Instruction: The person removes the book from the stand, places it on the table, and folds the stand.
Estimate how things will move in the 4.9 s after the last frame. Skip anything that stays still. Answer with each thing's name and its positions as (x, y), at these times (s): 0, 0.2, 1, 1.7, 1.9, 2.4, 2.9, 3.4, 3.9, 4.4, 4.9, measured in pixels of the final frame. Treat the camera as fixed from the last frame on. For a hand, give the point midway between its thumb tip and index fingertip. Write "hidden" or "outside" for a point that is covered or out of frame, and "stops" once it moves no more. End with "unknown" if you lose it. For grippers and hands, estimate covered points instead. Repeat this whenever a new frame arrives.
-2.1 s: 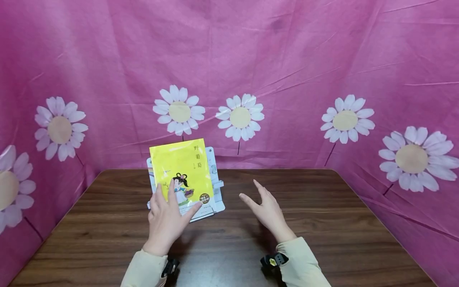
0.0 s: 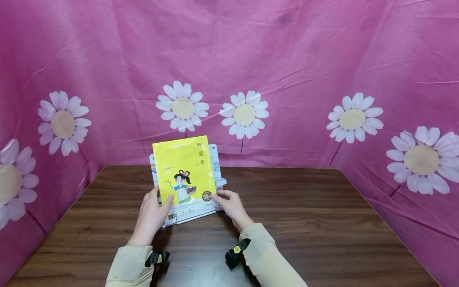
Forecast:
yellow paperback book: (184, 176) (185, 176) (182, 170) (184, 160) (184, 159) (193, 160) (204, 167) (217, 175) (227, 184) (237, 193) (247, 201)
left hand: (166, 194) (164, 194) (159, 189) (161, 180) (163, 181) (171, 182) (182, 186) (194, 191) (204, 197) (214, 204) (223, 211)
right hand: (217, 196) (216, 196) (215, 190) (224, 179) (226, 177) (233, 178) (241, 183) (252, 189) (259, 196) (269, 205) (278, 213)

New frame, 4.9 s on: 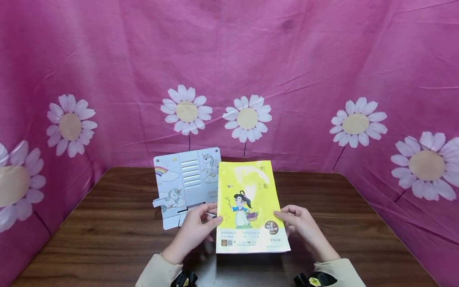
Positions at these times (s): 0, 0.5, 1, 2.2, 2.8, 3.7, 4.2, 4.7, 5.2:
yellow paperback book: (250, 204) (258, 213) (264, 220) (273, 226) (277, 228) (283, 232) (284, 233) (283, 236) (282, 237)
left hand: (226, 214) (235, 222) (241, 229) (252, 236) (257, 240) (263, 246) (264, 250) (262, 253) (261, 255)
right hand: (280, 217) (289, 226) (294, 231) (306, 238) (310, 241) (317, 244) (317, 246) (317, 249) (316, 250)

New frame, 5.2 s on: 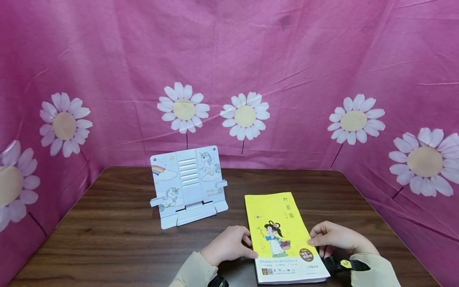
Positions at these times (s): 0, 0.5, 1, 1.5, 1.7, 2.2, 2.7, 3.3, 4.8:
left hand: (260, 254) (258, 253) (256, 250) (255, 235) (254, 231) (245, 220) (229, 206) (208, 194) (161, 181)
right hand: (315, 247) (314, 247) (315, 246) (315, 230) (314, 220) (310, 199) (293, 187) (269, 180) (236, 177)

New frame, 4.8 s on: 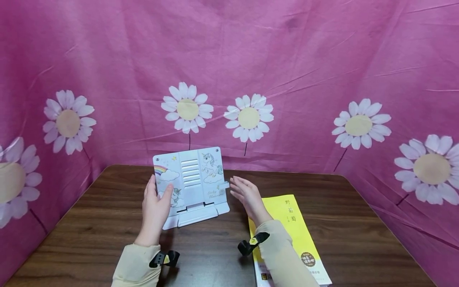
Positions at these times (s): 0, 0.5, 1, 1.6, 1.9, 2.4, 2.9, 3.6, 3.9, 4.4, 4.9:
right hand: (238, 179) (234, 187) (233, 188) (234, 188) (233, 191) (233, 198) (239, 194) (240, 194) (239, 195) (236, 198) (232, 204)

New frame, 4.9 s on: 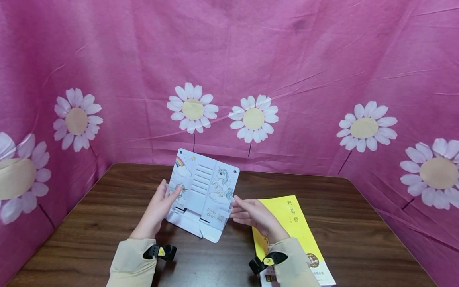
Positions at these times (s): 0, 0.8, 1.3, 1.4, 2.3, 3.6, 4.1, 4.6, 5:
right hand: (236, 204) (235, 207) (236, 203) (235, 203) (235, 203) (230, 212) stops

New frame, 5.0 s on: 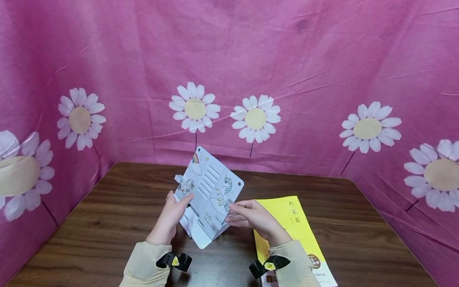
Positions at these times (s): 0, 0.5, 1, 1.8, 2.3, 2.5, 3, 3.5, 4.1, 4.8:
right hand: (231, 211) (228, 215) (225, 218) (224, 222) (222, 223) (219, 228) (213, 231) (207, 237) (204, 242) (212, 231)

